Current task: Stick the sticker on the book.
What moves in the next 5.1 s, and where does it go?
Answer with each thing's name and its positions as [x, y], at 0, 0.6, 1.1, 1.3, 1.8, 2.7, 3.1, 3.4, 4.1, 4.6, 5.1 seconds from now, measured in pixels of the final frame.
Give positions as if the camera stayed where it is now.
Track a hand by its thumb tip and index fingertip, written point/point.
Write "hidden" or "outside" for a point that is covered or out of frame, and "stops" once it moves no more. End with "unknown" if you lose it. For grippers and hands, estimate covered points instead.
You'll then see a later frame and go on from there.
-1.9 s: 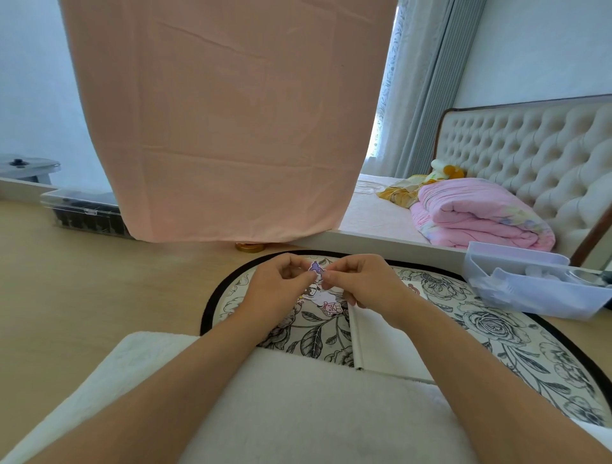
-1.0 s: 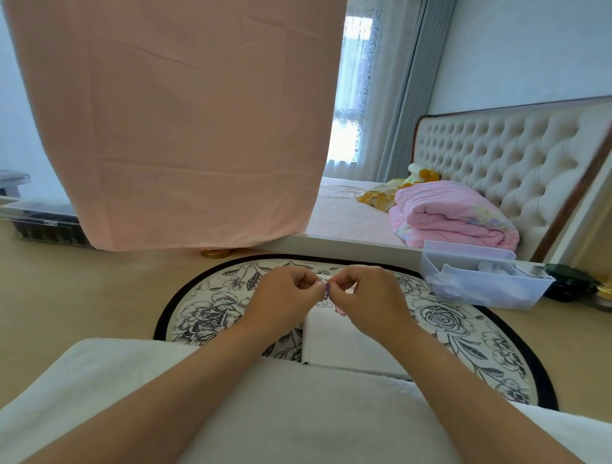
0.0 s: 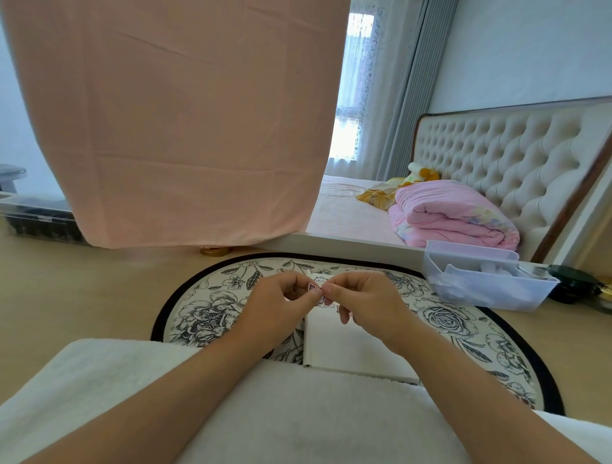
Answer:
purple cartoon sticker: [317, 289] [314, 291] [315, 293] [314, 291] [313, 289] [314, 290] [321, 287] [318, 286] [317, 282] [360, 254] [420, 251]
white sticker backing paper: hidden hidden hidden hidden hidden hidden hidden hidden hidden [362, 253] [448, 275]
left hand: [318, 289]/[319, 294] [318, 291]/[317, 297] [316, 291]/[317, 296] [315, 290]/[316, 296] [317, 287]/[316, 294] [317, 286]/[315, 288] [319, 283]/[319, 291] [316, 285]/[319, 296] [315, 284]/[318, 291] [357, 255]/[364, 262] [413, 250]/[417, 259]
right hand: [324, 287]/[322, 295] [325, 287]/[324, 298] [321, 291]/[321, 299] [325, 289]/[322, 303] [325, 283]/[323, 300] [326, 286]/[321, 303] [325, 279]/[320, 292] [322, 281]/[318, 294] [318, 279]/[317, 286] [363, 252]/[361, 262] [444, 246]/[441, 260]

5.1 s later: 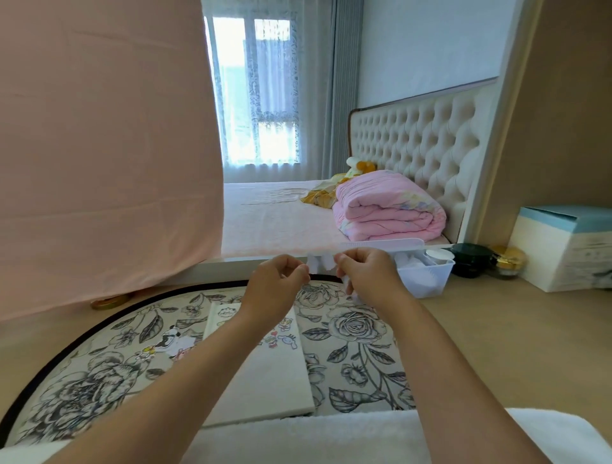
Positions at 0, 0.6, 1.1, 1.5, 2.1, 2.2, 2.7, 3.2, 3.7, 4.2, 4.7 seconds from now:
purple cartoon sticker: [312, 265] [308, 278] [249, 303] [218, 304] [198, 326] [197, 332] [199, 338] [229, 346] [225, 353] [222, 359] hidden
left hand: [306, 265]/[309, 274] [301, 280]/[305, 289] [241, 301]/[248, 311] [207, 302]/[220, 313] [186, 337]/[188, 345] [182, 340]/[181, 349] [188, 343]/[184, 347] [213, 370]/[210, 321] [214, 370]/[209, 322] [208, 374]/[214, 366] [205, 379]/[211, 375]
right hand: [339, 254]/[337, 268] [342, 257]/[341, 249] [244, 304]/[247, 301] [216, 302]/[220, 305] [195, 333]/[200, 334] [202, 331]/[210, 328] [196, 337]/[201, 343] [219, 345]/[239, 353] [215, 349]/[235, 358] [213, 352]/[227, 326] [228, 371]/[212, 349]

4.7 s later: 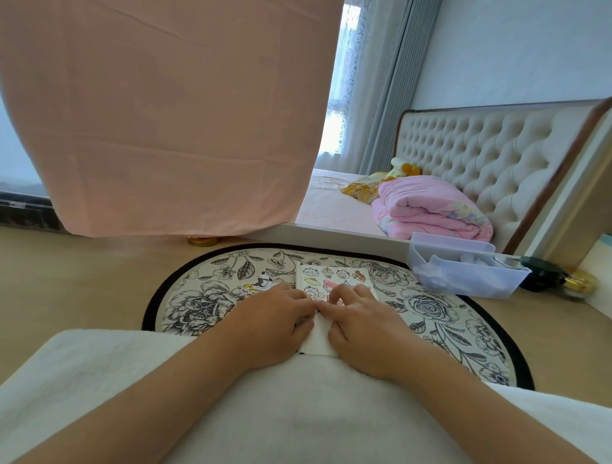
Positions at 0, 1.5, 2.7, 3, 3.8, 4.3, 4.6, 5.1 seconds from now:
pink cartoon sticker: hidden hidden [279, 292] [276, 282] [289, 284] [340, 274] [344, 277] [336, 280]
left hand: [313, 317]/[312, 317] [315, 318]/[320, 311] [266, 294]/[271, 282] [278, 287]/[275, 283] [285, 279]/[289, 284] [339, 271]/[343, 278] [340, 274]/[345, 280] [328, 272]/[336, 280]
right hand: [329, 316]/[310, 296] [334, 321]/[325, 310] [276, 293]/[280, 291] [276, 278]/[279, 276] [293, 278]/[289, 283] [342, 271]/[344, 275] [348, 272]/[350, 279] [340, 269]/[338, 278]

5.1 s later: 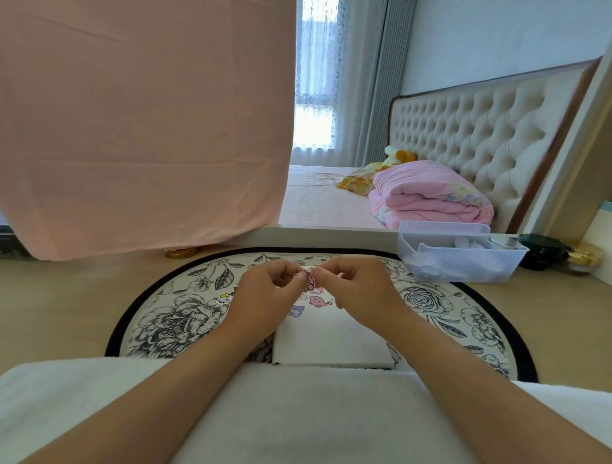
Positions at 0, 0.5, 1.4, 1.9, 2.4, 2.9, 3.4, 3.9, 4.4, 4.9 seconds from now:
pink cartoon sticker: [311, 281] [313, 281] [311, 285] [311, 284] [315, 282] [312, 282] [312, 281] [311, 280] [312, 276] [343, 249]
left hand: [302, 274]/[310, 281] [308, 278]/[312, 284] [304, 278]/[310, 286] [305, 278]/[310, 285] [313, 275]/[318, 284] [310, 275]/[314, 284] [307, 275]/[310, 287] [306, 276]/[310, 287] [307, 272]/[309, 280] [341, 244]/[346, 251]
right hand: [314, 269]/[312, 279] [315, 278]/[316, 282] [316, 275]/[313, 285] [315, 273]/[312, 287] [316, 270]/[314, 279] [315, 271]/[312, 279] [315, 272]/[311, 284] [318, 271]/[315, 288] [314, 270]/[311, 275] [347, 243]/[345, 251]

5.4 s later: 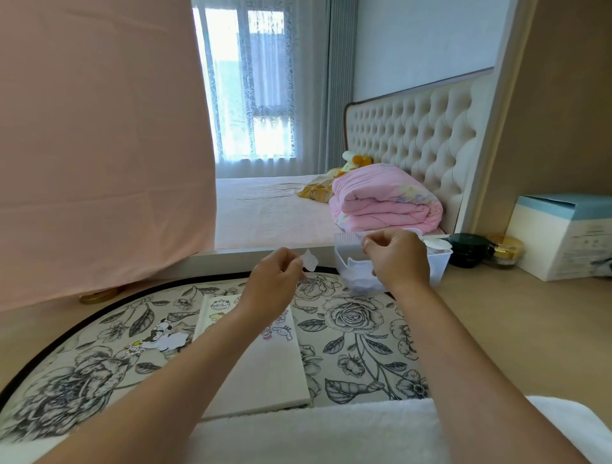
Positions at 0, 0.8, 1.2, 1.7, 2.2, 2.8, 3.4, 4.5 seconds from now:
pink cartoon sticker: [309, 260] [232, 294] [210, 298] [213, 316] [220, 310] [235, 352] stops
left hand: [298, 259]/[304, 270] [227, 296]/[235, 302] [195, 301]/[207, 309] [204, 318]/[202, 327] [206, 310]/[211, 309] [222, 357]/[226, 317] [218, 363]/[231, 358] [214, 367]/[229, 367]
right hand: [364, 238]/[361, 244] [230, 291]/[232, 290] [212, 292]/[215, 295] [217, 308]/[229, 284] [224, 301]/[224, 308] [226, 340]/[245, 348] [233, 346]/[243, 353] [238, 379]/[238, 350]

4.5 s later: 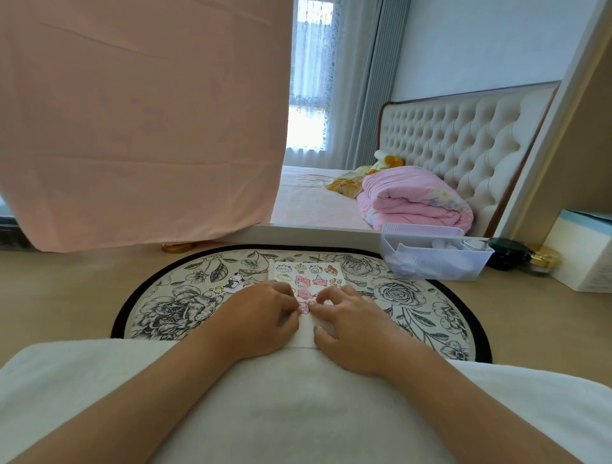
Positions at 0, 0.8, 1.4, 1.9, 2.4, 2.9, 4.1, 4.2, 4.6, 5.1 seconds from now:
black and white cartoon sticker: [235, 281] [235, 281] [235, 281] [235, 281] [235, 281] [231, 286] [295, 270] [305, 274] [314, 283] [308, 283]
left hand: [299, 309]/[300, 315] [309, 326]/[309, 307] [305, 320]/[299, 322] [254, 279]/[261, 267] [226, 290]/[232, 275] [228, 288]/[228, 276] [292, 270]/[291, 269] [301, 271]/[301, 270] [311, 279]/[310, 289] [305, 286]/[310, 291]
right hand: [312, 323]/[307, 304] [311, 323]/[306, 301] [315, 321]/[308, 302] [314, 302]/[305, 287] [232, 280]/[230, 271] [228, 291]/[228, 286] [302, 269]/[301, 270] [313, 271]/[310, 274] [322, 279]/[317, 281] [313, 284]/[316, 285]

